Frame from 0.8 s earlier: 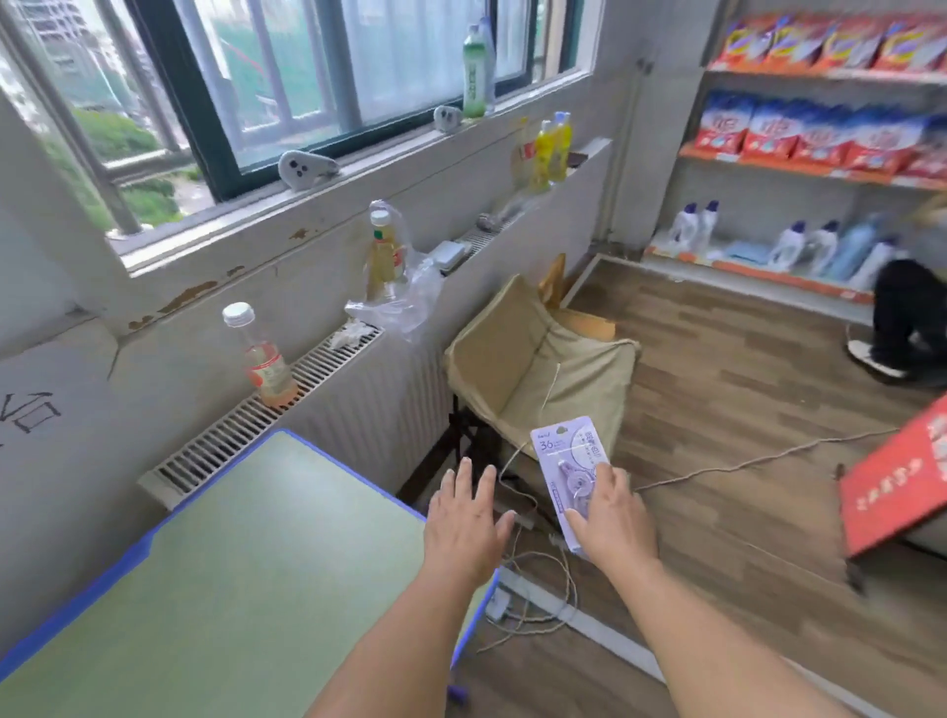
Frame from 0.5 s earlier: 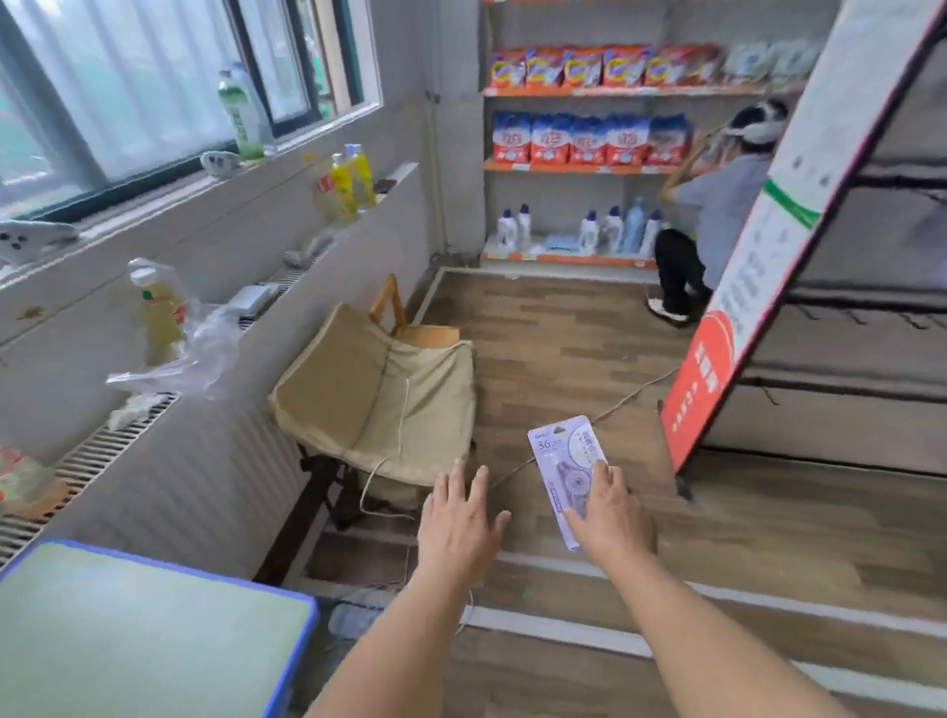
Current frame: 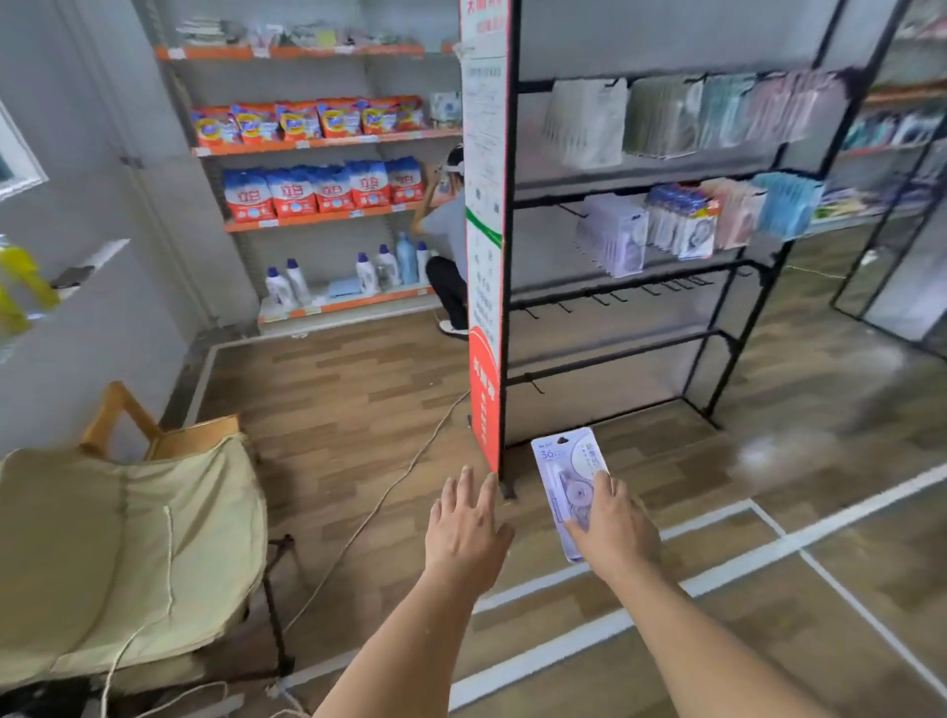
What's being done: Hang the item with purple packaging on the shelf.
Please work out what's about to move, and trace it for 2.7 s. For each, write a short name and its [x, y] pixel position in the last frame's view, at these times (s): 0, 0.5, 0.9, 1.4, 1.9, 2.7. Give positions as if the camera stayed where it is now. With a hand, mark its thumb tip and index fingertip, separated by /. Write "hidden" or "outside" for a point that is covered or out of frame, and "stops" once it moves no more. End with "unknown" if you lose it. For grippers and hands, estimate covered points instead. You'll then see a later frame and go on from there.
purple correction tape pack: [571, 487] [656, 377] [699, 312] [692, 256] [651, 237] [637, 237]
left hand: [511, 511]/[490, 463] [596, 380]/[581, 348] [651, 322]/[635, 293] [700, 280]/[665, 245] [658, 266]/[637, 230] [650, 266]/[625, 233]
right hand: [564, 510]/[596, 471] [644, 392]/[678, 371] [693, 328]/[717, 307] [684, 274]/[704, 238] [652, 256]/[660, 221] [640, 254]/[647, 223]

